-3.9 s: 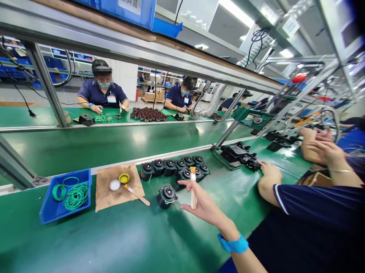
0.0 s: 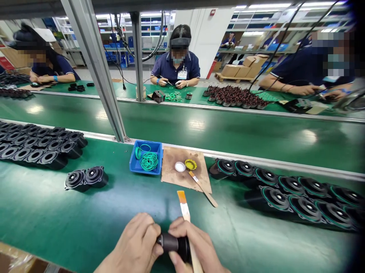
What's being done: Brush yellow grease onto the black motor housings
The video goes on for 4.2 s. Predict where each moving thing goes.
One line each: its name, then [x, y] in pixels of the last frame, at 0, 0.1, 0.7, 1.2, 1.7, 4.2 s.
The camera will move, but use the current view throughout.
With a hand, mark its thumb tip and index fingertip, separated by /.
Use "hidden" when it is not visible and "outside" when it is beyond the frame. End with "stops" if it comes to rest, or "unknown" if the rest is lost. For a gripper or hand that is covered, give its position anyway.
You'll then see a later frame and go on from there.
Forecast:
wooden brush with orange bristles: [189, 233] [187, 236] [196, 242] [191, 237] [189, 241] [190, 224]
black cylindrical motor rotor: [173, 244] [174, 243] [175, 255] [174, 243] [175, 250] [158, 228]
left hand: [160, 245]/[160, 243] [160, 245]/[160, 241] [157, 246]/[158, 258] [161, 248]/[160, 241] [157, 244]/[160, 258] [152, 219]/[161, 209]
right hand: [174, 250]/[173, 241] [169, 248]/[170, 238] [176, 261]/[175, 252] [173, 251]/[174, 241] [173, 259]/[171, 247] [166, 253]/[165, 222]

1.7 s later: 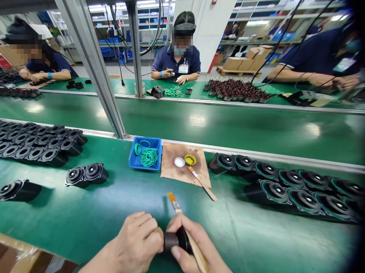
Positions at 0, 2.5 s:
wooden brush with orange bristles: [188, 233] [189, 217]
black cylindrical motor rotor: [174, 241] [157, 221]
left hand: [156, 236]/[159, 249] [151, 212]/[160, 203]
right hand: [171, 249]/[170, 239] [166, 244]/[165, 216]

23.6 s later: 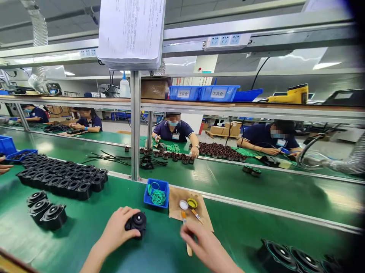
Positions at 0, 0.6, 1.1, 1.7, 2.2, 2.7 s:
black motor housing with round cover: [136, 224] [160, 233] [167, 239] [168, 239] [167, 236] [167, 232]
left hand: [137, 233]/[139, 213] [157, 248]/[160, 214] [160, 258]/[161, 216] [166, 253]/[164, 237] [161, 239]/[168, 235] [166, 241]/[162, 223]
right hand: [172, 216]/[173, 217] [168, 193]/[167, 196] [169, 225]/[166, 231] [170, 251]/[168, 227] [174, 245]/[171, 249] [190, 229]/[185, 232]

